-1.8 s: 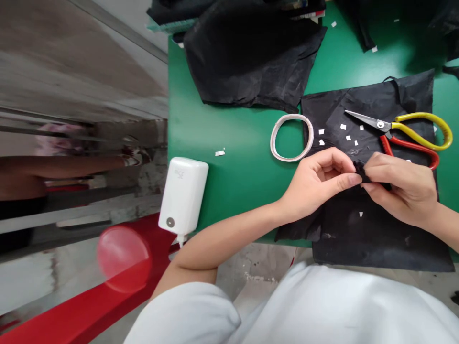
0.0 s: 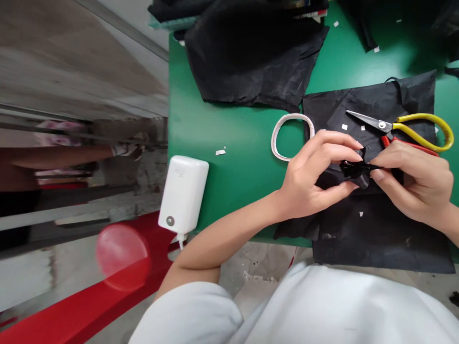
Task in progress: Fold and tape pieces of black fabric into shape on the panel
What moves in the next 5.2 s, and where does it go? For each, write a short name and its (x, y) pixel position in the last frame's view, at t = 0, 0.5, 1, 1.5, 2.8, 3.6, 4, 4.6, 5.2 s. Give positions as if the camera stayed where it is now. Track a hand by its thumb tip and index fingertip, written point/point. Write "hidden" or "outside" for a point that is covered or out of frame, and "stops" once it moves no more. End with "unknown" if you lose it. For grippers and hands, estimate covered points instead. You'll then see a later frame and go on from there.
small black fabric flower: (356, 170) (362, 159) (355, 167) (353, 159) (353, 164) stops
scissors with red and yellow handles: (392, 129) (392, 129) (392, 129) (392, 129) (392, 129) (394, 131) (395, 129) (458, 123) outside
thin black fabric piece: (299, 226) (299, 226) (299, 226) (299, 226) (299, 226) (299, 226) (307, 220) (417, 129) (408, 153)
left hand: (360, 185)/(364, 167) (352, 187)/(354, 149) (362, 191)/(380, 146) (347, 170)/(359, 149) (304, 145)/(302, 149) (303, 205)/(300, 198) (314, 203)/(305, 210) (436, 79)/(384, 92) (422, 110)/(389, 121)
right hand: (371, 174)/(368, 174) (372, 174)/(375, 176) (366, 181)/(364, 184) (364, 172)/(363, 173) (392, 151)/(386, 152) (405, 153)/(407, 131) (401, 147)/(398, 132) (406, 150)/(420, 147) (429, 139)/(449, 137)

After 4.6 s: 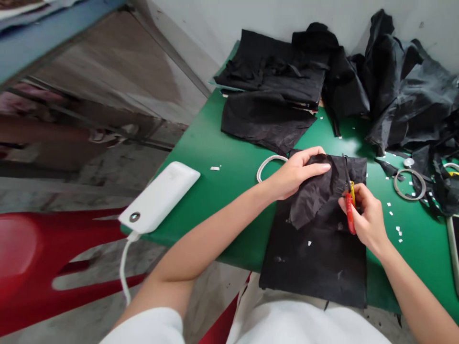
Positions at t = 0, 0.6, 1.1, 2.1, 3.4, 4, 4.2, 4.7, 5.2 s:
scissors with red and yellow handles: (350, 191) (378, 193) (383, 193) (349, 193) (344, 198) stops
thin black fabric piece: (317, 189) (324, 201) (324, 208) (310, 170) (319, 175) stops
left hand: (336, 171)/(322, 168) (337, 181)/(326, 182) (340, 212)/(336, 206) (327, 172)/(319, 170) (328, 174)/(329, 179) (331, 172)/(328, 180) (328, 168)/(325, 178) (322, 165)/(323, 175) (325, 168)/(322, 176)
right hand: (338, 201)/(348, 201) (346, 197)/(358, 198) (349, 194)/(361, 195) (326, 211)/(348, 200) (327, 211)/(346, 207) (327, 210)/(348, 210) (330, 207)/(350, 211) (330, 205)/(354, 216) (331, 205)/(359, 218)

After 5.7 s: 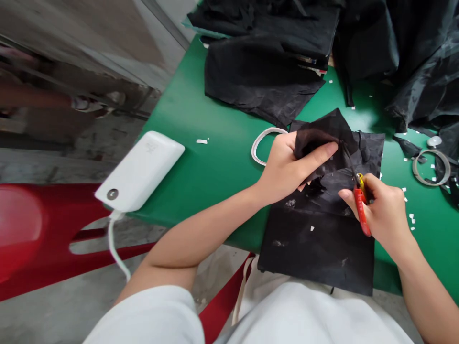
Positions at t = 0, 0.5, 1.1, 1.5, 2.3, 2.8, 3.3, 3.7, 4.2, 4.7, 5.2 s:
thin black fabric piece: (327, 145) (330, 148) (336, 156) (334, 156) (332, 153) (327, 149) (329, 150) (331, 151) (335, 164) stops
left hand: (350, 146)/(337, 151) (350, 152)/(341, 155) (357, 166)/(346, 160) (357, 163)/(343, 160) (354, 158)/(343, 158) (345, 148)/(334, 151) (350, 150)/(335, 154) (354, 156)/(339, 156) (355, 169)/(345, 168) (351, 167)/(346, 168) (356, 170)/(343, 167)
right hand: (338, 191)/(369, 202) (331, 201)/(363, 198) (337, 193)/(363, 197) (337, 194)/(367, 200) (339, 193)/(367, 204) (338, 194)/(366, 204) (332, 201)/(371, 201) (328, 210)/(368, 198) (333, 201)/(365, 195) (336, 198)/(361, 197) (339, 195)/(370, 206)

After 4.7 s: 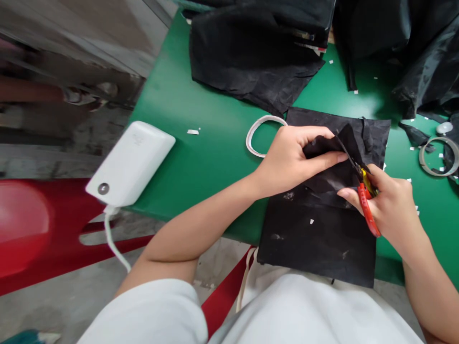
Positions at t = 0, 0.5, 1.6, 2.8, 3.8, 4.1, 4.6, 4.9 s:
scissors with red and yellow handles: (361, 176) (362, 176) (359, 177) (359, 178) (380, 170) (383, 169) (394, 171) (401, 164)
thin black fabric piece: (336, 153) (335, 153) (330, 156) (332, 167) (324, 177) (324, 183) (342, 173) (342, 168)
left hand: (353, 157)/(347, 157) (359, 159)/(344, 157) (353, 135)/(337, 152) (352, 152)/(336, 167) (344, 138)/(320, 159) (356, 153)/(334, 166) (358, 197)/(343, 178) (351, 173)/(347, 176)
right hand: (336, 191)/(363, 189) (339, 187)/(373, 199) (337, 190)/(374, 198) (335, 187)/(371, 197) (350, 184)/(353, 192) (344, 185)/(350, 180) (354, 182)/(364, 192) (360, 178)/(365, 182)

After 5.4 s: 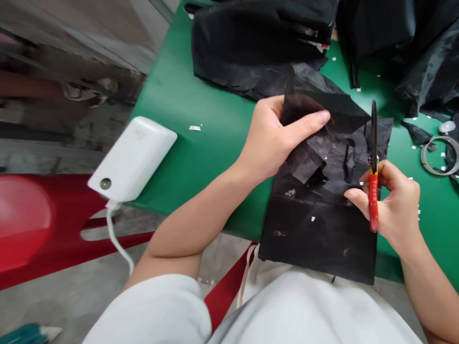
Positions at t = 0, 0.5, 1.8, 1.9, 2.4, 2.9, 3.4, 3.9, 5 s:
scissors with red and yellow handles: (374, 166) (370, 169) (360, 170) stops
thin black fabric piece: (321, 121) (316, 111) (320, 126) (319, 126) (319, 125) (319, 125) (319, 127) (315, 125) (327, 145)
left hand: (341, 116)/(325, 120) (339, 113)/(323, 118) (349, 134)/(334, 133) (348, 135)/(333, 132) (344, 133)/(333, 130) (348, 130)/(330, 129) (345, 132)/(331, 128) (344, 132)/(333, 130) (355, 156)/(345, 151)
right hand: (338, 190)/(366, 188) (336, 190)/(365, 179) (337, 187)/(364, 186) (337, 187)/(364, 187) (338, 186)/(366, 190) (335, 190)/(366, 190) (340, 181)/(370, 194) (337, 188)/(360, 183) (338, 184)/(358, 184)

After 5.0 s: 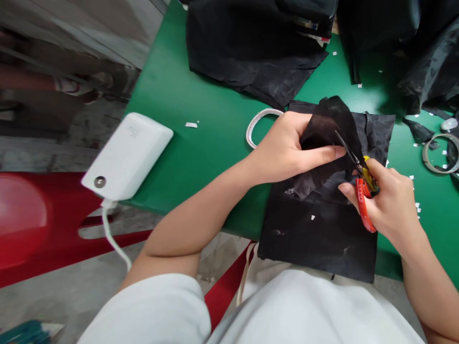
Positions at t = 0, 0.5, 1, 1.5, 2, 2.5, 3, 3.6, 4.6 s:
thin black fabric piece: (328, 143) (330, 143) (331, 143) (331, 144) (333, 151) (334, 156) (336, 159) (334, 159) (339, 168)
left hand: (357, 154)/(347, 149) (356, 154)/(349, 149) (356, 155)/(338, 149) (351, 131)/(329, 142) (360, 149)/(337, 155) (358, 156)/(337, 158) (355, 156)/(342, 159) (357, 136)/(329, 158) (363, 155)/(338, 170)
right hand: (340, 183)/(359, 183) (340, 184)/(366, 192) (341, 183)/(375, 195) (343, 183)/(373, 193) (340, 186)/(364, 190) (342, 187)/(363, 192) (343, 186)/(366, 200) (348, 186)/(372, 196) (346, 188)/(359, 192)

